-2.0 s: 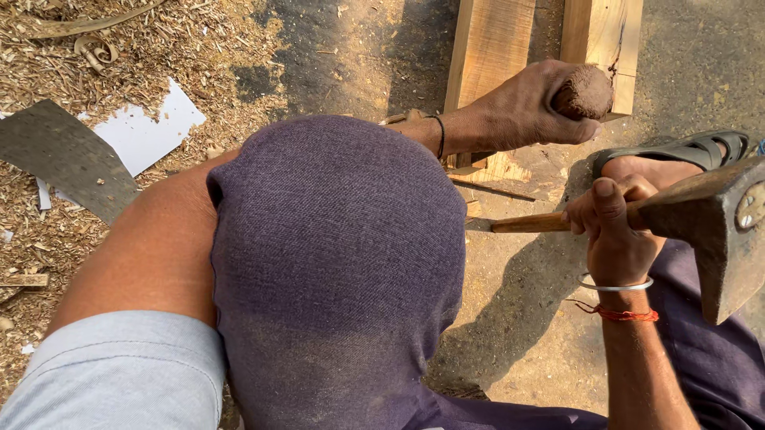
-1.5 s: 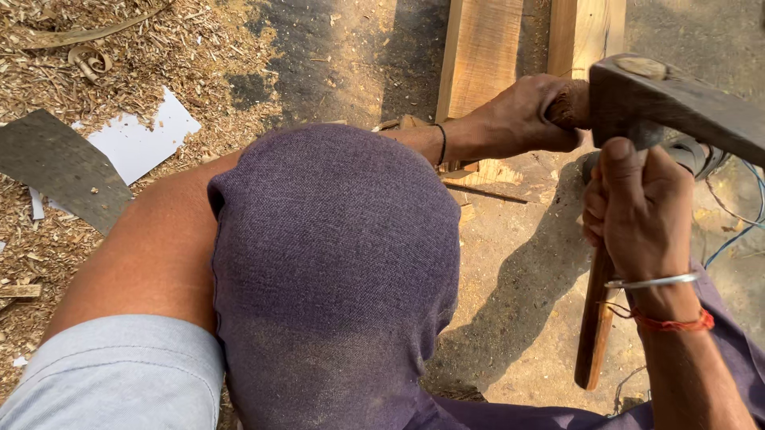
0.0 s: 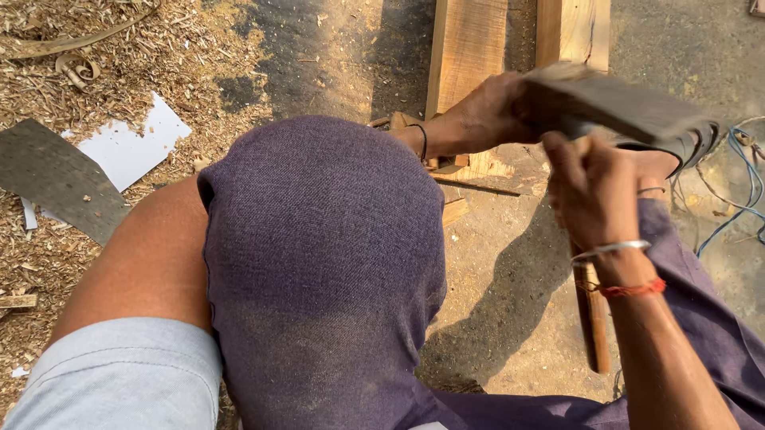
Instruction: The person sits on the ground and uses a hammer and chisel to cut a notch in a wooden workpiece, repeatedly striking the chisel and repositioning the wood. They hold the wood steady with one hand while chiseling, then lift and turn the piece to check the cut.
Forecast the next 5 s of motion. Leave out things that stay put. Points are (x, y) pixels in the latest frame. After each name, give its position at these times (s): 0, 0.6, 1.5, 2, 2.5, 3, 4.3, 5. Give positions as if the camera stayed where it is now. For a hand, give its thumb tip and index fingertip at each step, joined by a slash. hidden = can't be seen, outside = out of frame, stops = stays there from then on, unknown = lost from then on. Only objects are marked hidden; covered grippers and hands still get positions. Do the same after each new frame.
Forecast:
adze-style hammer with wooden handle: (582, 117) (671, 128) (674, 91) (649, 96) (627, 98) (618, 109) (612, 123) (690, 125)
wooden-handled chisel: (524, 105) (558, 86) (550, 109) (546, 120) (550, 115) (548, 120) (537, 126) (561, 75)
left hand: (528, 142)/(524, 129) (578, 125)/(560, 115) (565, 144)/(557, 129) (556, 152)/(547, 139) (566, 149)/(562, 133) (560, 153)/(560, 137) (543, 164)/(542, 144) (581, 113)/(578, 85)
right hand: (583, 129)/(579, 169) (661, 149)/(610, 209) (635, 145)/(623, 194) (628, 132)/(617, 183) (603, 120)/(595, 174) (603, 134)/(595, 181) (565, 142)/(567, 176) (677, 155)/(631, 215)

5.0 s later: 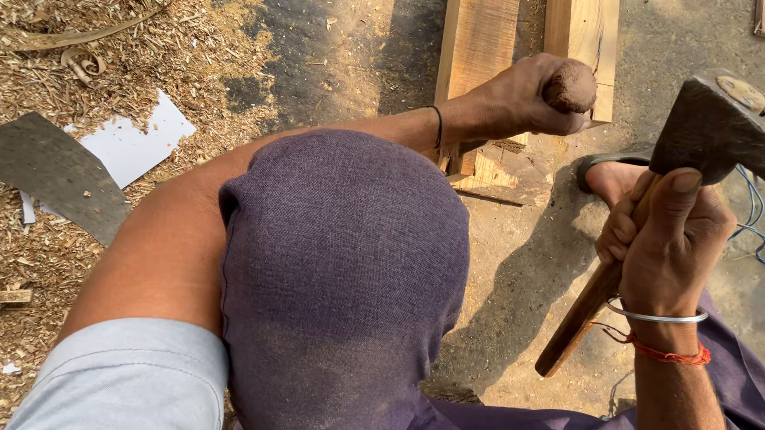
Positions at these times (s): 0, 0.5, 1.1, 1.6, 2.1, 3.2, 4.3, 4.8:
adze-style hammer with wooden handle: (699, 146) (622, 93) (614, 87) (612, 91) (602, 100) (670, 89) (651, 114) (627, 100)
wooden-handled chisel: (569, 88) (563, 96) (559, 96) (554, 100) (549, 109) (551, 100) (569, 96) (565, 96)
left hand: (588, 127)/(585, 99) (578, 129)/(578, 105) (589, 127)/(585, 107) (576, 130)/(578, 108) (570, 135)/(569, 114) (563, 134)/(560, 116) (578, 129)/(569, 116) (575, 129)/(565, 116)
right hand: (687, 175)/(636, 231) (605, 119)/(599, 163) (593, 105)/(594, 149) (585, 115)/(589, 154) (577, 123)/(577, 154) (624, 117)/(616, 167) (626, 141)/(603, 187) (605, 128)/(599, 169)

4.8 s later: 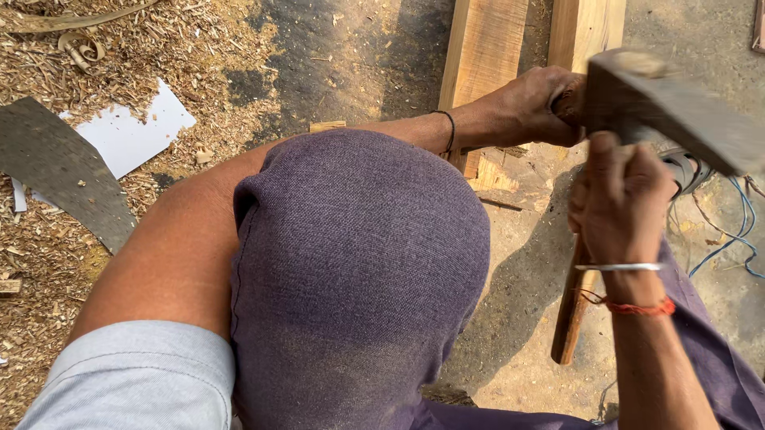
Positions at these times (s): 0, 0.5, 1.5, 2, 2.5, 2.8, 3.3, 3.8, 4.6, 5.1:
adze-style hammer with wooden handle: (633, 110) (645, 101) (680, 96) (705, 97) (652, 105) (586, 120) (656, 149) (675, 156) (656, 128) (667, 124)
wooden-handled chisel: (569, 103) (561, 100) (553, 107) (555, 101) (540, 109) (528, 118) (516, 105) (555, 121) (558, 135) (550, 130)
left hand: (578, 136)/(569, 123) (569, 135)/(563, 122) (564, 140)/(564, 122) (566, 140)/(563, 118) (550, 139)/(544, 124) (538, 145)/(528, 129) (532, 145)/(525, 127) (570, 156)/(564, 141) (560, 168)/(559, 151) (558, 166)/(557, 150)
right hand: (610, 137)/(601, 178) (608, 124)/(602, 166) (634, 132)/(619, 167) (686, 140)/(640, 192) (622, 138)/(605, 178) (566, 141)/(568, 176) (639, 175)/(597, 209) (663, 188)/(614, 233) (605, 157)/(597, 197) (613, 152)/(605, 190)

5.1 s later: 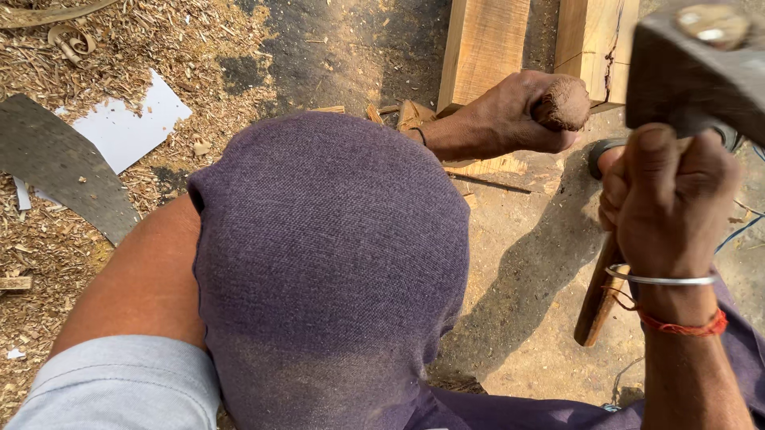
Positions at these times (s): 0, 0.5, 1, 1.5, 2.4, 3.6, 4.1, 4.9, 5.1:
adze-style hammer with wooden handle: (687, 93) (694, 91) (692, 101) (706, 128) (622, 123) (659, 70) (613, 106) (619, 103) (673, 107)
wooden-handled chisel: (559, 106) (557, 111) (552, 113) (531, 87) (538, 118) (548, 98) (534, 95) (542, 113) (550, 118)
left hand: (568, 144)/(567, 127) (564, 146)/(569, 124) (556, 149)/(555, 133) (551, 126)/(544, 105) (544, 156)/(537, 140) (561, 130)/(555, 114) (549, 126)/(547, 109) (555, 148)/(546, 131) (557, 153)/(557, 132)
right hand: (627, 126)/(618, 168) (633, 118)/(630, 169) (613, 132)/(603, 179) (682, 153)/(642, 210) (594, 147)/(590, 187) (629, 107)/(621, 157) (595, 135)/(588, 174) (595, 134)/(590, 174) (610, 135)/(598, 188)

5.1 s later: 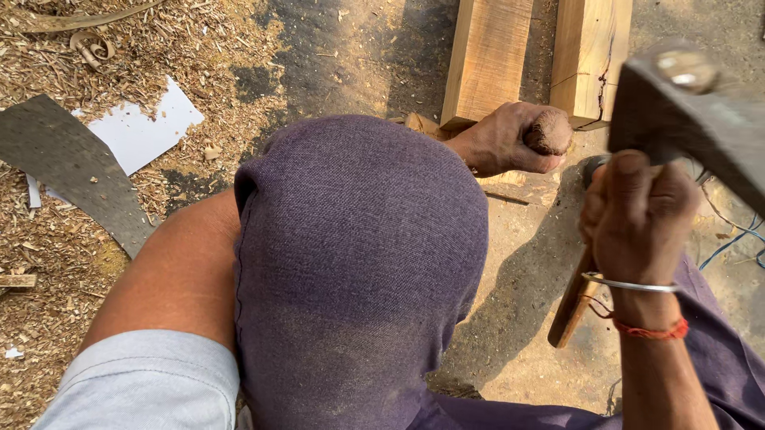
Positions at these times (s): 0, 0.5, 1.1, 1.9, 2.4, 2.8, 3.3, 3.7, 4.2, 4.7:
adze-style hammer with wooden handle: (663, 125) (655, 132) (603, 109) (692, 95) (677, 79) (622, 100) (614, 87) (604, 91) (596, 110) (678, 102)
wooden-handled chisel: (547, 134) (541, 81) (537, 122) (553, 94) (552, 103) (529, 101) (544, 94) (543, 97) (537, 123) (562, 81)
left hand: (555, 166)/(554, 147) (554, 123)/(546, 104) (550, 151)/(545, 137) (570, 130)/(561, 112) (566, 137)/(559, 122) (545, 135)/(529, 125) (561, 125)/(545, 114) (559, 127)/(545, 113) (542, 153)/(540, 135) (572, 129)/(568, 114)
right hand: (605, 150)/(594, 199) (631, 158)/(605, 201) (584, 135)/(587, 174) (665, 128)/(638, 181) (640, 120)/(621, 170) (605, 128)/(594, 170) (594, 111)/(593, 152) (583, 116)/(582, 153) (578, 134)/(575, 176) (664, 138)/(623, 186)

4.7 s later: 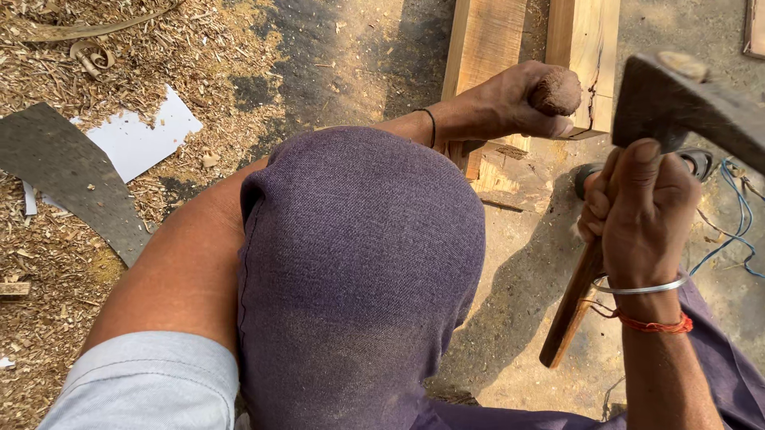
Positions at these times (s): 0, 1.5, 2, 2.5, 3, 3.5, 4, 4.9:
adze-style hammer with wooden handle: (663, 113) (644, 126) (583, 129) (560, 138) (565, 157) (649, 255) (615, 207) (624, 231)
wooden-handled chisel: (553, 92) (539, 95) (524, 135) (510, 136) (508, 150) (558, 63) (538, 78) (569, 80)
left hand: (564, 138)/(560, 123) (559, 132)/(548, 115) (534, 165)/(540, 147) (539, 161)/(537, 141) (533, 171)/(531, 152) (653, 10)/(614, 35) (621, 77)/(600, 33) (648, 68)/(630, 33)
right hand: (651, 148)/(613, 193) (627, 151)/(597, 192) (563, 152)/(564, 181) (552, 153)/(559, 188) (543, 171)/(552, 207) (593, 210)/(595, 221) (572, 176)/(559, 206) (581, 201)/(577, 206)

